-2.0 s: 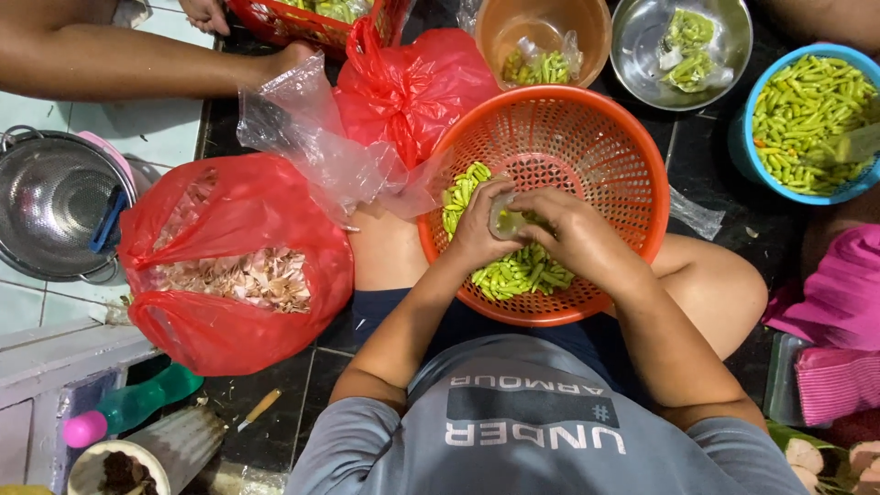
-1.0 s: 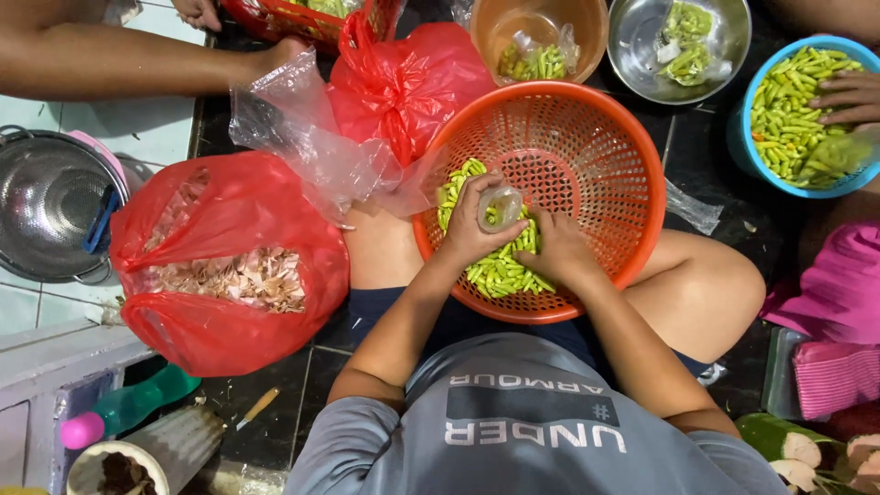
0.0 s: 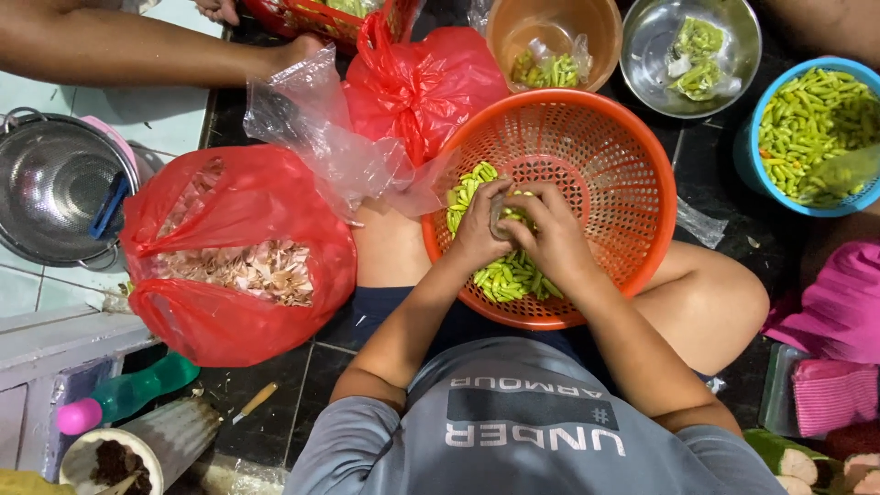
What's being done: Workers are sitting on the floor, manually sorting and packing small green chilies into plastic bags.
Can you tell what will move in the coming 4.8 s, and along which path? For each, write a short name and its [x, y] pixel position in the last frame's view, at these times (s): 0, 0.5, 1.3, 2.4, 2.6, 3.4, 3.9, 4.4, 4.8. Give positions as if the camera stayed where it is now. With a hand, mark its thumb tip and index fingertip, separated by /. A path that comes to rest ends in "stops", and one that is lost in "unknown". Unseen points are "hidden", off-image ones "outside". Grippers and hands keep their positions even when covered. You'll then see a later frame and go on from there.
right hand: [504, 224]/[505, 201] [532, 224]/[517, 214] [512, 264]/[525, 223] [523, 226]/[524, 204] [522, 227]/[511, 215] [549, 198]/[536, 178] [514, 239]/[513, 205] [528, 227]/[529, 215] [532, 222]/[516, 211]

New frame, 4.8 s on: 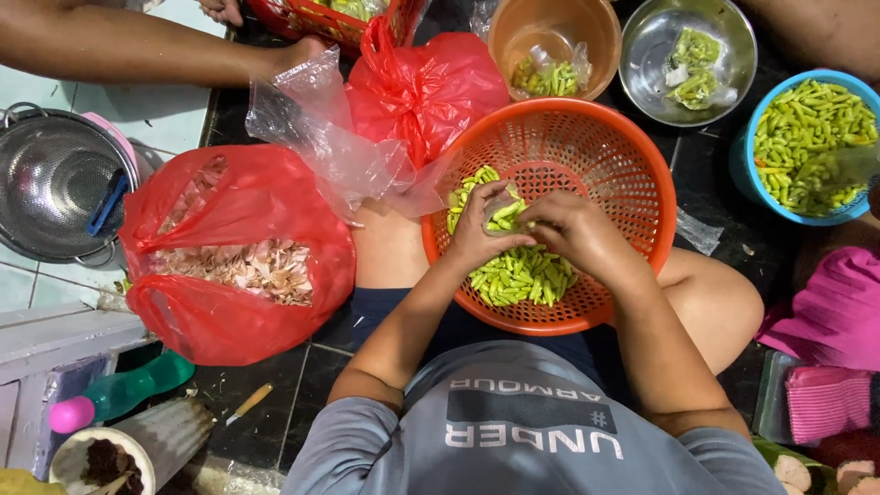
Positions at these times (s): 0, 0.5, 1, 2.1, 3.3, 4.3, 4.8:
clear plastic bag of green chilies: [505, 216] [500, 216] [506, 214] [512, 210] [511, 215] [525, 213] [528, 255]
left hand: [535, 243]/[505, 182] [530, 239]/[504, 182] [517, 233]/[505, 181] [498, 212]/[497, 206] [500, 209]/[499, 203] [556, 262]/[537, 181] [537, 255]/[547, 237]
right hand: [535, 228]/[519, 217] [516, 218]/[512, 210] [524, 221]/[527, 198] [519, 275]/[529, 245] [530, 222]/[526, 223] [557, 198]/[554, 183] [582, 202]/[577, 189]

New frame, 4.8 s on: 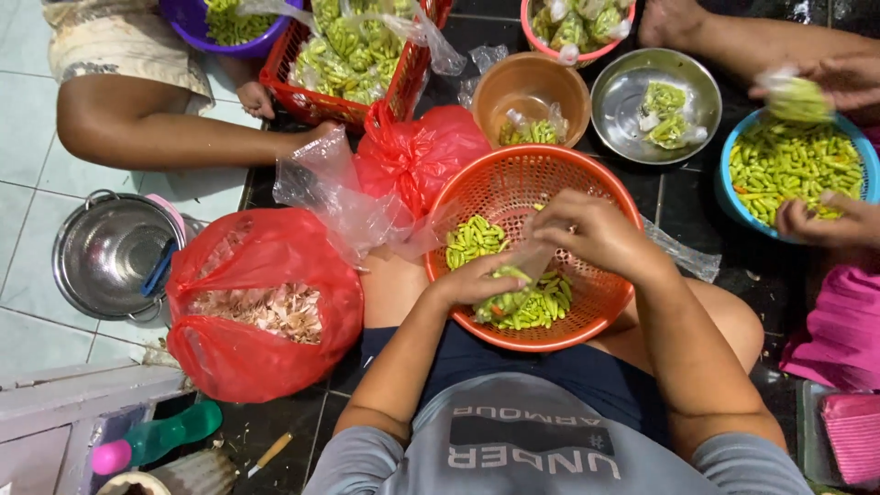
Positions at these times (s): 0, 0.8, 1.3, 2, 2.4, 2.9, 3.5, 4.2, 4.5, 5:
clear plastic bag of green chilies: [509, 286] [521, 294] [519, 297] [530, 297] [582, 255] [510, 234] [550, 309] [531, 290] [532, 283] [522, 294]
left hand: [519, 286]/[530, 271] [509, 306]/[529, 289] [511, 309]/[526, 298] [528, 311]/[538, 288] [542, 272]/[535, 265] [494, 235]/[527, 243] [521, 336]/[555, 284] [514, 296]/[511, 236] [522, 285]/[513, 233] [505, 259]/[479, 222]
right hand: [543, 233]/[538, 222] [695, 184]/[699, 174] [709, 176]/[714, 163] [676, 201]/[668, 173] [591, 228]/[570, 237] [561, 283]/[535, 285] [522, 277]/[521, 280] [524, 275]/[520, 274] [523, 275]/[524, 260] [520, 267]/[519, 259]

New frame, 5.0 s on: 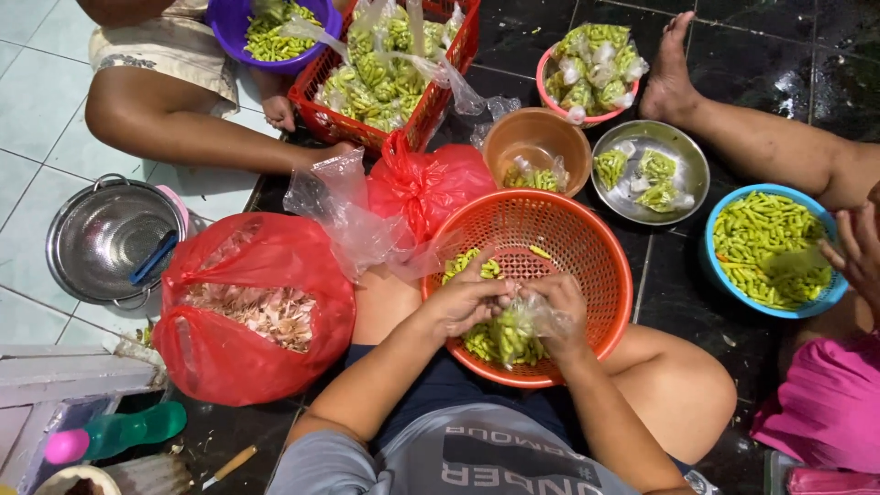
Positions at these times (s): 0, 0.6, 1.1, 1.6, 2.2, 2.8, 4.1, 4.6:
clear plastic bag of green chilies: [520, 322] [506, 303] [507, 307] [520, 308] [518, 326] [518, 305] [533, 148] [533, 148]
empty clear plastic bag: [426, 254] [426, 254] [426, 254] [426, 254] [426, 254] [426, 254] [426, 254] [446, 245]
orange plastic colander: [527, 289] [527, 289] [527, 289] [527, 289] [527, 289] [527, 289] [541, 278] [541, 280]
left hand: [509, 285]/[488, 246] [501, 292]/[476, 227] [500, 293]/[504, 266] [514, 294]/[523, 276] [505, 313]/[508, 281] [513, 289]/[505, 265] [511, 163]/[511, 151] [460, 245]/[439, 233]
right hand: [522, 295]/[522, 287] [516, 296]/[515, 277] [506, 287]/[507, 276] [516, 286]/[523, 285] [525, 315]/[519, 308] [514, 300]/[514, 280] [653, 258]/[652, 251] [647, 264]/[646, 256]

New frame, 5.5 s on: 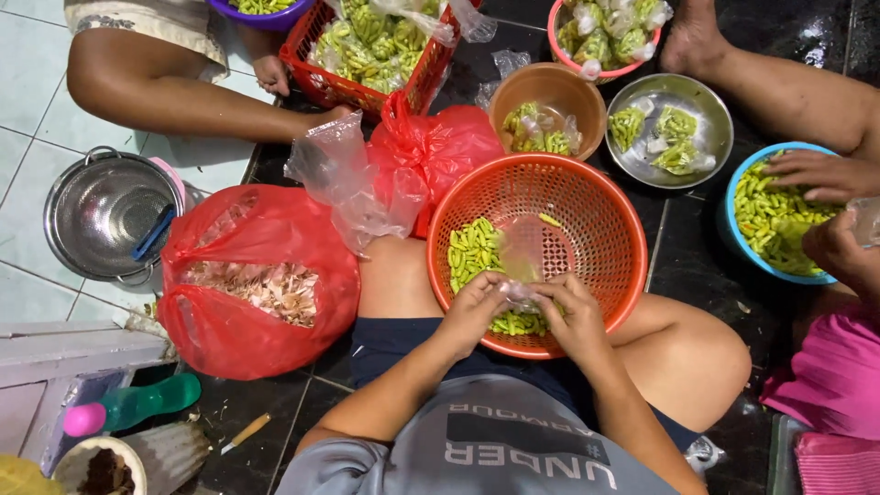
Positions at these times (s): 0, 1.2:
empty clear plastic bag: [518, 272] [508, 305]
right hand: [536, 299]/[528, 290] [527, 307]/[523, 309]

